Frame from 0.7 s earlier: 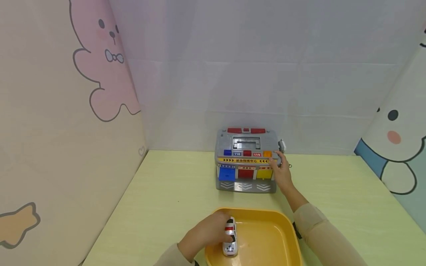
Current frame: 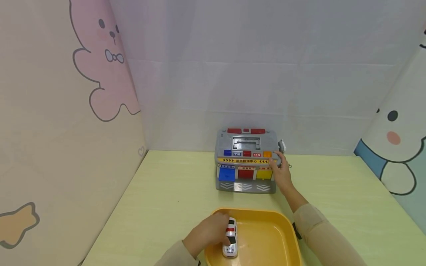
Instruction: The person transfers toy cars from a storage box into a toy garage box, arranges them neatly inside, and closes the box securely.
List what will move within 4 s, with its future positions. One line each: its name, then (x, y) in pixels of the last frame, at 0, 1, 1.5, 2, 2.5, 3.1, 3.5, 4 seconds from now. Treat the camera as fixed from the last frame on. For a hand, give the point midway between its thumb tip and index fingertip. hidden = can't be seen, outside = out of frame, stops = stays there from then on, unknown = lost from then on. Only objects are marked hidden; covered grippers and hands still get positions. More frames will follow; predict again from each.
white toy police car: (230, 237) (234, 237) (235, 236) (236, 235) (237, 232) (236, 224) (234, 217) (231, 207)
left hand: (228, 235) (233, 230) (236, 230) (237, 229) (237, 225) (235, 215) (232, 209) (228, 200)

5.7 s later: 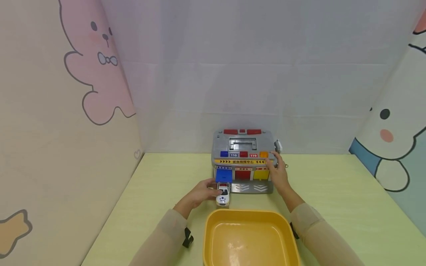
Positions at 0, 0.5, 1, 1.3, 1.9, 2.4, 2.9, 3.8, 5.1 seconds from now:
left hand: (220, 186) (221, 184) (221, 183) (220, 182) (218, 180) (217, 179) (219, 180) (216, 176) (213, 171)

